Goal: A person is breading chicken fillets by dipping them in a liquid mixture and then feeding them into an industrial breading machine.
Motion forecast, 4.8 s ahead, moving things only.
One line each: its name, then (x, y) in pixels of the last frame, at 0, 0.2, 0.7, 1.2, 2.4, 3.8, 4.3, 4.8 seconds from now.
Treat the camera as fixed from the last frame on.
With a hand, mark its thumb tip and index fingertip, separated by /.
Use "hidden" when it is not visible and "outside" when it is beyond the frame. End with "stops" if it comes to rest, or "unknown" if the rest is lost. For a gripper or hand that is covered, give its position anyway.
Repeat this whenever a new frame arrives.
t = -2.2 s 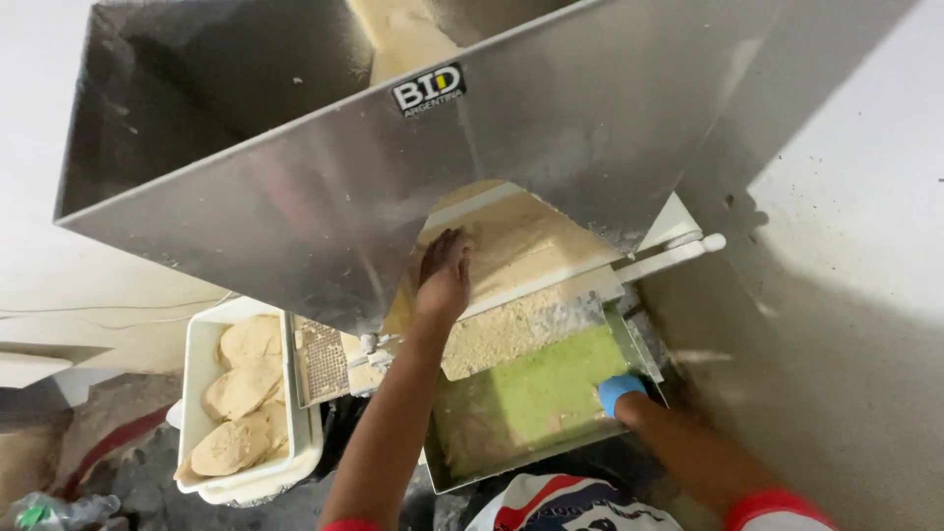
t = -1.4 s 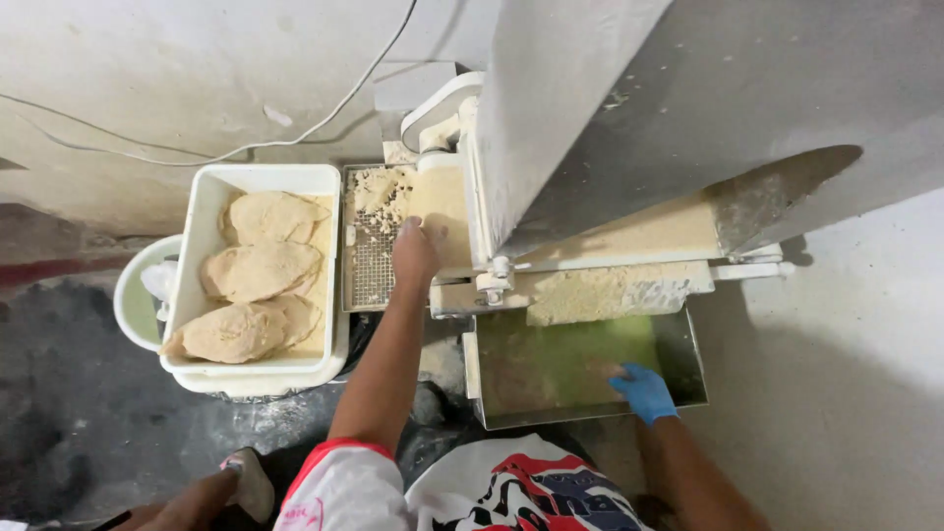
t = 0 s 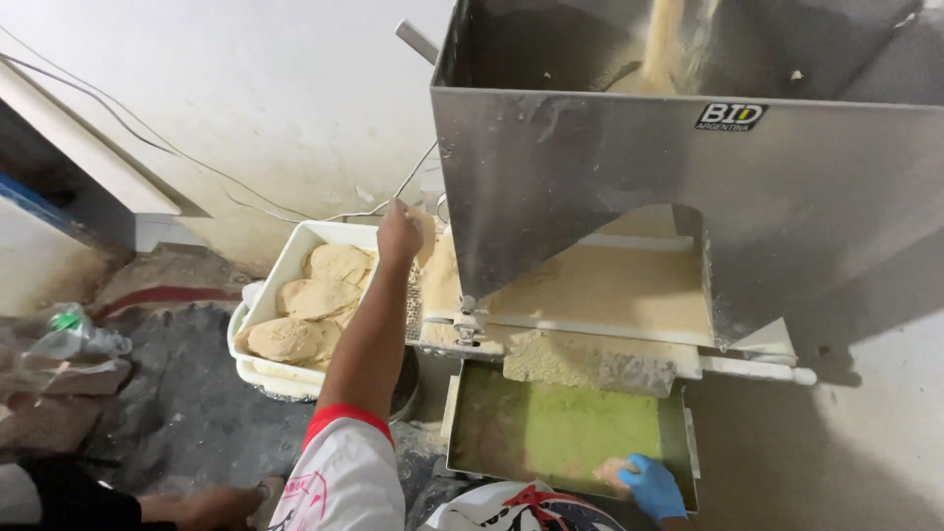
breaded chicken fillet: (422, 233) (417, 249) (481, 351) hidden hidden hidden (433, 280) (418, 249)
chicken fillet: (615, 473) (630, 478) (648, 473) (630, 471) (549, 442) (621, 284) (544, 265) (544, 265)
left hand: (411, 218)/(405, 213) (410, 234)/(403, 227) (477, 316)/(473, 308) (550, 295)/(539, 259) (430, 253)/(441, 271) (455, 284)/(442, 275) (435, 280)/(424, 272) (418, 247)/(409, 233)
right hand: (621, 473)/(633, 476) (625, 474)/(636, 479) (618, 464)/(622, 472) (628, 472)/(626, 477) (612, 477)/(610, 481) (689, 288)/(698, 287) (526, 448)/(542, 430) (569, 476)/(568, 467)

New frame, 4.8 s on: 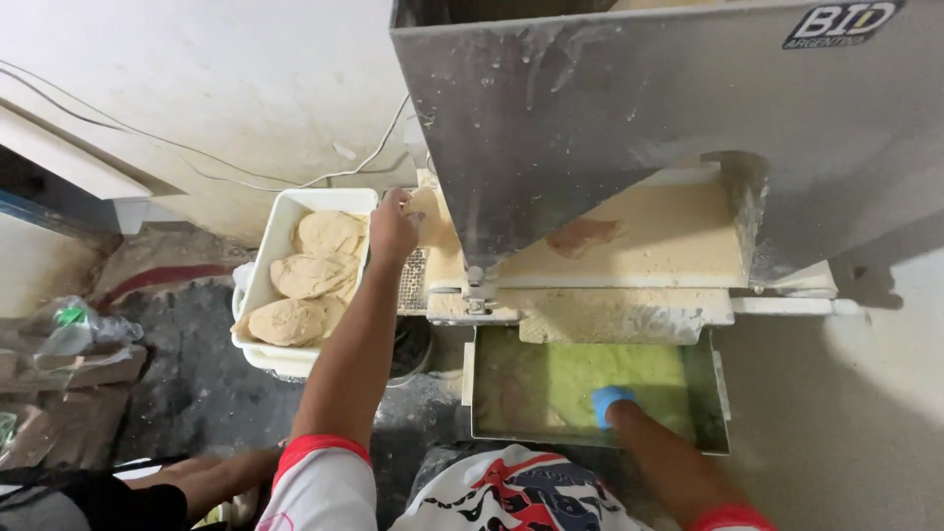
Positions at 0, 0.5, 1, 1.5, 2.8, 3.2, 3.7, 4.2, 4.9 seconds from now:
breaded chicken fillet: (422, 215) (417, 234) (545, 329) (623, 231) hidden hidden hidden hidden (436, 230)
chicken fillet: (583, 235) (583, 235) (583, 235) hidden (443, 212) (453, 232) (619, 308) hidden hidden
chicken fillet: hidden hidden (635, 416) (634, 404) (612, 417) (614, 410) (607, 410) (642, 422) (643, 375)
left hand: (422, 215)/(410, 199) (415, 239)/(405, 221) (535, 325)/(540, 301) (548, 313)/(558, 296) (438, 207)/(433, 201) (430, 223)/(420, 211) (574, 285)/(575, 285) (446, 304)/(453, 313) (437, 235)/(428, 229)
right hand: (603, 422)/(601, 412) (635, 427)/(637, 422) (645, 429)/(649, 423) (627, 405)/(635, 406) (612, 420)/(607, 425) (625, 413)/(610, 400) (610, 401)/(614, 413) (653, 415)/(659, 407) (660, 361)/(659, 347)

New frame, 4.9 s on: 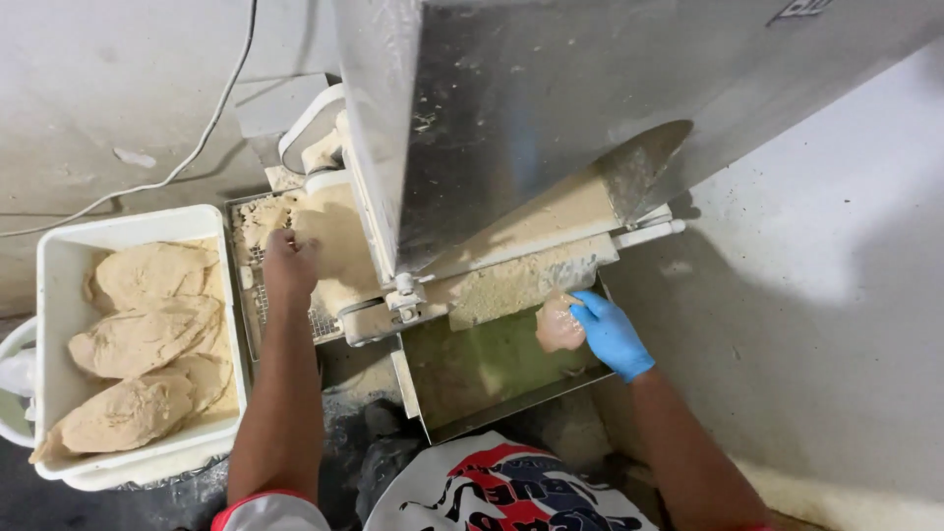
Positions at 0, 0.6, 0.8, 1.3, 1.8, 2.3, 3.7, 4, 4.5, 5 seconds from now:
breaded chicken fillet: (313, 236) (301, 216) (250, 240) (134, 250) (136, 264) (136, 264) hidden hidden hidden hidden
chicken fillet: hidden hidden hidden hidden (338, 230) (335, 211) hidden hidden hidden hidden
chicken fillet: (558, 324) (546, 229) (542, 196) hidden hidden hidden hidden hidden (325, 230) (297, 217)
chicken fillet: hidden hidden hidden hidden (483, 371) (511, 380) (532, 336) (545, 309) (566, 303) (584, 286)
left hand: (312, 240)/(296, 236) (292, 210)/(273, 195) (226, 236)/(206, 218) (99, 257)/(84, 255) (349, 227)/(333, 225) (319, 212)/(315, 204) (329, 256)/(308, 242) (359, 239)/(333, 229) (331, 233)/(321, 228) (307, 223)/(294, 219)
right hand: (573, 308)/(566, 295) (531, 209)/(537, 173) (504, 339)/(491, 318) (514, 401)/(520, 381) (504, 370)/(495, 349) (513, 381)/(522, 371) (558, 329)/(564, 316) (573, 295)/(571, 292) (588, 295)/(579, 284) (612, 270)/(613, 267)

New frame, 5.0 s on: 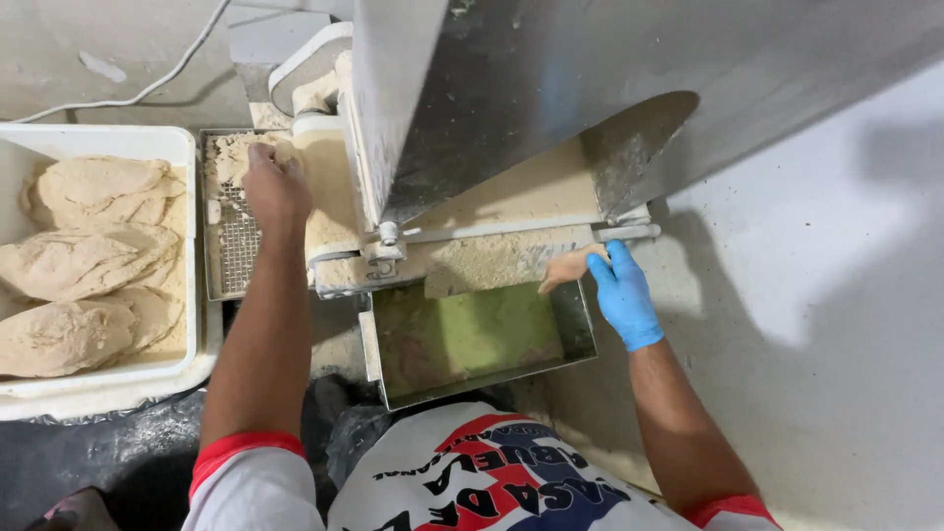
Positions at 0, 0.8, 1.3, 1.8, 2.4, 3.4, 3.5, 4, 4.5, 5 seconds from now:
chicken fillet: (283, 153) (272, 149) (242, 316) (510, 242) (535, 162) hidden hidden hidden hidden hidden
chicken fillet: (569, 265) (533, 211) (506, 170) (506, 170) (506, 170) (299, 178) (296, 173) (285, 139) (279, 105) (370, 291)
chicken fillet: hidden hidden hidden (491, 357) (501, 355) (475, 365) (475, 361) (475, 358) (516, 346) (510, 348)
left hand: (293, 162)/(278, 156) (263, 134)/(259, 123) (237, 308)/(224, 304) (513, 241)/(510, 222) (447, 327)/(448, 311) (307, 160)/(291, 182) (299, 160)/(296, 176) (286, 119)/(274, 128) (273, 65)/(259, 69) (369, 247)/(359, 256)
right hand: (594, 258)/(596, 256) (486, 194)/(494, 183) (491, 365)/(495, 329) (490, 364)/(492, 356) (500, 359)/(504, 358) (480, 370)/(487, 373) (477, 367)/(486, 374) (486, 361)/(486, 356) (511, 346)/(521, 357) (513, 340)/(513, 357)

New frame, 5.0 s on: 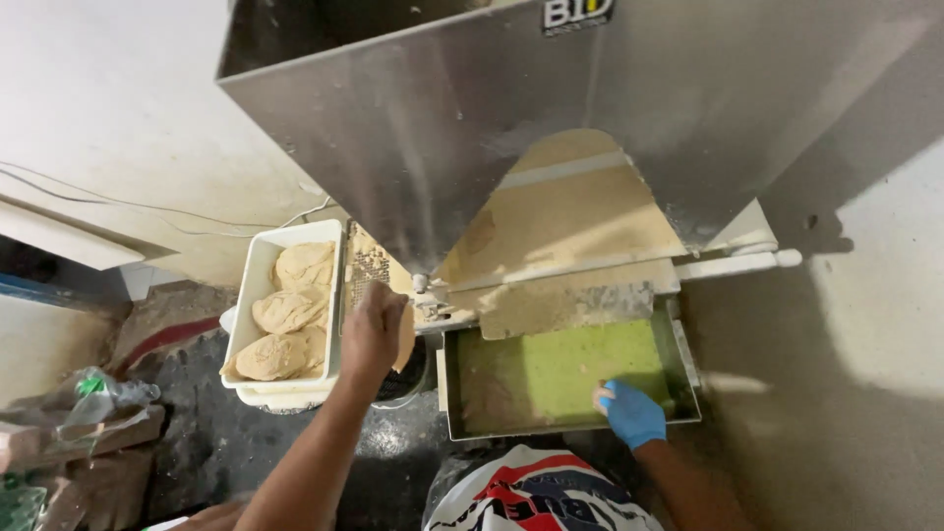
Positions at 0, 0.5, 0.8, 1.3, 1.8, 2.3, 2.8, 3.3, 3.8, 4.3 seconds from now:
chicken fillet: hidden hidden hidden (398, 265) (377, 236) (289, 258) (306, 304) (288, 305) stops
chicken fillet: (401, 333) (570, 200) (546, 217) hidden hidden hidden hidden (428, 242) (401, 223) (384, 219)
chicken fillet: (602, 398) (606, 399) (590, 400) (579, 385) (568, 379) (559, 345) (522, 295) (498, 261) (479, 232) (479, 232)
left hand: (400, 299)/(393, 306) (554, 167)/(545, 164) (606, 263)/(589, 225) (385, 243)/(392, 271) (371, 229)/(363, 230) (265, 240)/(271, 235) (278, 282)/(262, 286) (428, 231)/(411, 229) (382, 217)/(375, 211) (360, 201)/(355, 196)
right hand: (599, 389)/(606, 409) (599, 398)/(602, 396) (606, 401)/(620, 410) (613, 396)/(623, 397) (617, 385)/(626, 400) (623, 350)/(626, 343) (612, 287)/(611, 272) (500, 313)/(500, 296) (585, 409)/(607, 365) (591, 407)/(602, 391)

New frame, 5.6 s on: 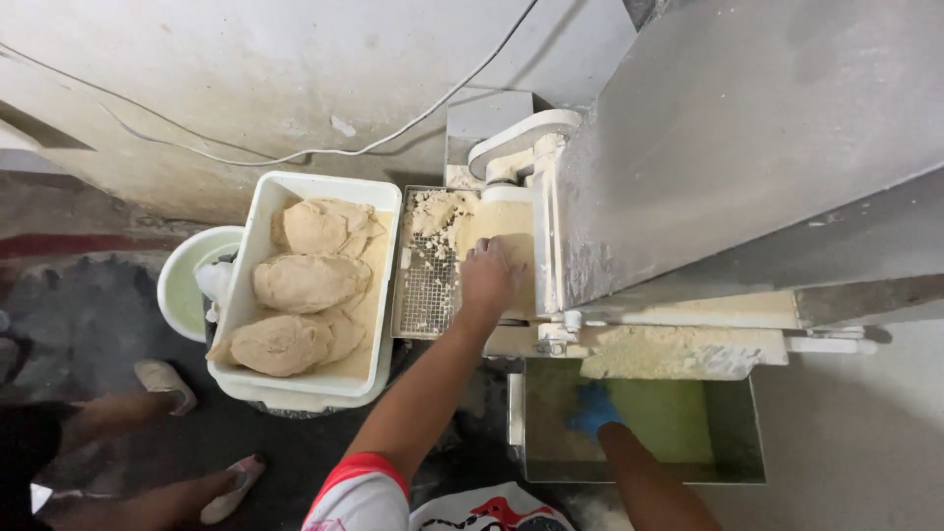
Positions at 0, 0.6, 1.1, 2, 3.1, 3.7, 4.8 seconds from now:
chicken fillet: (509, 258) (517, 268) (553, 246) (772, 385) hidden hidden hidden
chicken fillet: hidden hidden (646, 435) (657, 427) (789, 287) hidden hidden
left hand: (522, 268)/(499, 245) (506, 260)/(495, 267) (491, 216)/(496, 200) (687, 340)/(684, 326) (527, 414)/(517, 408) (516, 290)/(502, 274) (485, 235)/(486, 232)
right hand: (565, 420)/(576, 384) (613, 413)/(623, 424) (656, 445)/(660, 443) (661, 426)/(661, 429) (800, 287)/(793, 274) (631, 394)/(647, 382) (613, 442)/(615, 424)

